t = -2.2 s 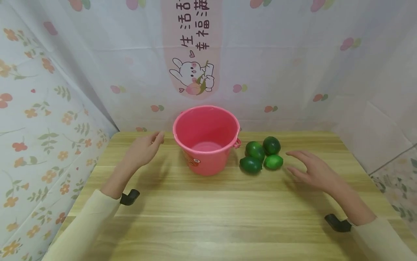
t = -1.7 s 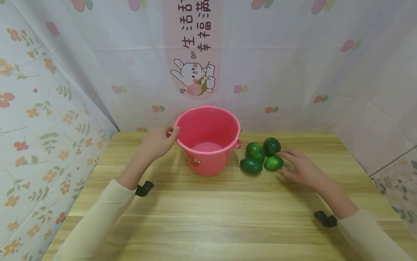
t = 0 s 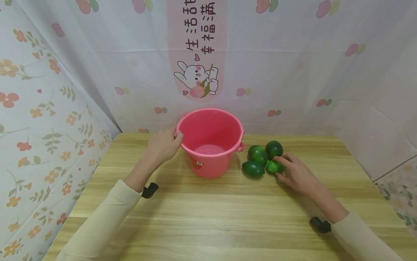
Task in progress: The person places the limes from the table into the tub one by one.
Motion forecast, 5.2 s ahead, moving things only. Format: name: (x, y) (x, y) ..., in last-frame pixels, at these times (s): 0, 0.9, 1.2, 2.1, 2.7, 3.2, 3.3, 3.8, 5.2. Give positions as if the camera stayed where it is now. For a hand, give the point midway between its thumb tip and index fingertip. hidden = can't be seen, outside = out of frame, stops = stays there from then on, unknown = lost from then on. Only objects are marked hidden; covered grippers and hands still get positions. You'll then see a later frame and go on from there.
small bright green lime: (276, 166) (281, 164) (283, 160) (284, 153) (282, 151) (279, 148) (277, 148) (271, 145) (257, 134)
right hand: (278, 168) (284, 165) (286, 163) (288, 156) (287, 153) (283, 150) (282, 150) (276, 147) (262, 135)

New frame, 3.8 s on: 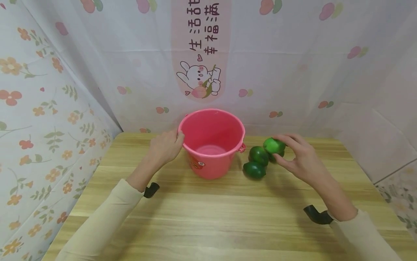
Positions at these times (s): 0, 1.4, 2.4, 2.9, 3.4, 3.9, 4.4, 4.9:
small bright green lime: (274, 146) (261, 134) (245, 129) (236, 127) (226, 127) (201, 151) stops
right hand: (277, 148) (264, 136) (247, 131) (238, 129) (228, 129) (239, 127) (256, 133) (259, 148)

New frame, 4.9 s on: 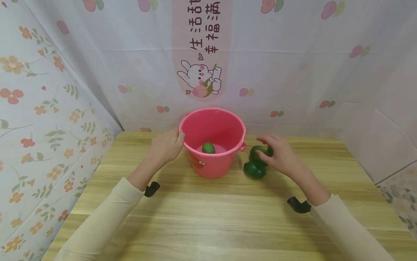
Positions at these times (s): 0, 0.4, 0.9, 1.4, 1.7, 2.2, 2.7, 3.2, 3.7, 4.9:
dark green lime: (255, 170) (255, 170) (254, 168) (253, 169) (253, 170) (253, 170) (255, 170) (255, 168) (258, 164) (262, 157)
right hand: (259, 147) (257, 158) (253, 168) (250, 171) (251, 170) (251, 170) (252, 171) (252, 169) (255, 165) (259, 158)

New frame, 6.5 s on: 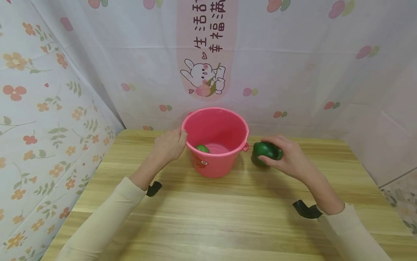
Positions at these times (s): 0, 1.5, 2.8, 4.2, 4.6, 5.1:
dark green lime: (266, 151) (265, 138) (252, 126) (230, 122) (229, 124) (203, 148)
right hand: (264, 151) (264, 139) (251, 127) (227, 122) (226, 124) (232, 125)

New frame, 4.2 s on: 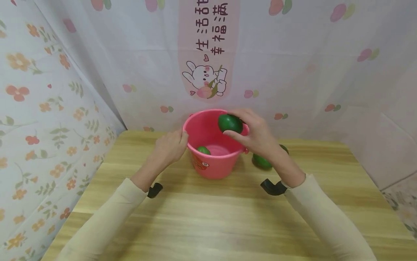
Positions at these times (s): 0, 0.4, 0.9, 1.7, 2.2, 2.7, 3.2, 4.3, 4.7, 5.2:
dark green lime: (231, 124) (230, 126) (204, 150) hidden hidden hidden hidden hidden hidden hidden
right hand: (228, 124) (227, 126) (234, 127) (250, 130) (258, 134) (264, 138) (268, 143) (261, 158) stops

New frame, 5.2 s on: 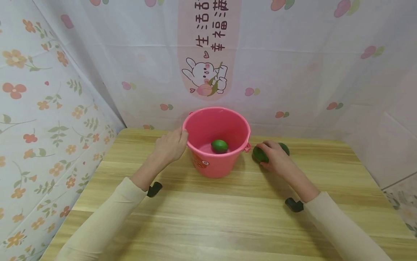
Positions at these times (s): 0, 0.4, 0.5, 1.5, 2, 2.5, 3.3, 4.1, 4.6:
medium green lime: (261, 154) (260, 154) (259, 154) (263, 150) (266, 148) (266, 144) (270, 140) (270, 135) (268, 132)
right hand: (262, 156) (261, 155) (261, 155) (263, 150) (266, 148) (267, 145) (270, 140) (271, 136) (270, 134)

